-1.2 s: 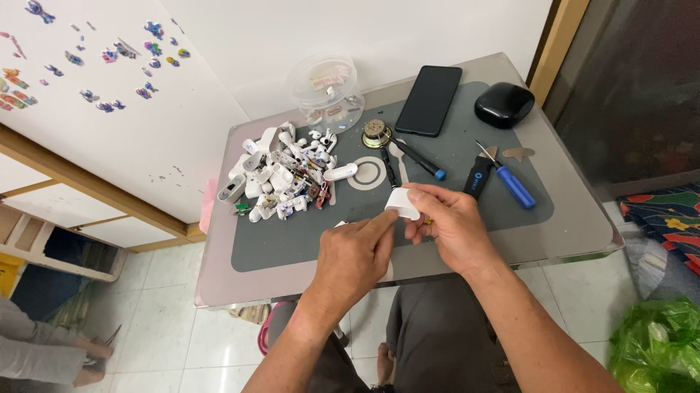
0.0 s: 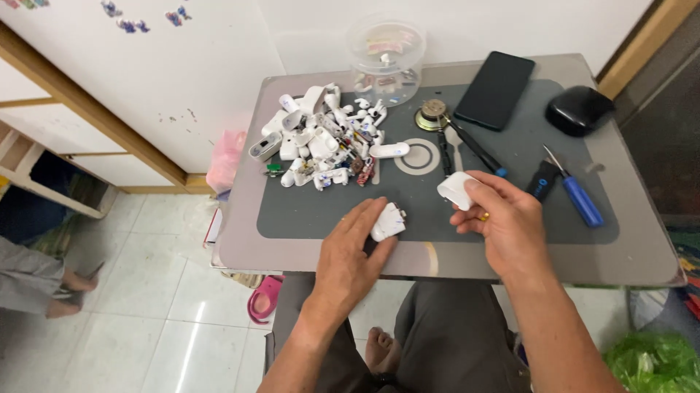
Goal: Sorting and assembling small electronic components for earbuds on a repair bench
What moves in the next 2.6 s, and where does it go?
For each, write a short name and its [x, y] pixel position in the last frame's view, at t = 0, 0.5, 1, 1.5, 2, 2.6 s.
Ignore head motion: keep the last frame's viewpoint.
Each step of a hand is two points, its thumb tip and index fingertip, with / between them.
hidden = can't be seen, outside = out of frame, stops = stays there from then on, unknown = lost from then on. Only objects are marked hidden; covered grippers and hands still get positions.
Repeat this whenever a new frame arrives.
white earbud case outer shell: [457, 190] [418, 189] [408, 192] [407, 193] [402, 197] [404, 199]
white earbud case body with blue marks: [387, 222] [379, 208] [379, 211] [379, 212] [379, 215] [388, 210]
left hand: [393, 240]/[384, 198] [390, 225]/[368, 186] [396, 229]/[370, 187] [398, 227]/[368, 187] [396, 227]/[370, 189] [389, 222]/[391, 182]
right hand: [469, 184]/[466, 176] [426, 185]/[427, 172] [418, 189]/[416, 177] [418, 194]/[415, 179] [411, 199]/[405, 185] [406, 183]/[400, 210]

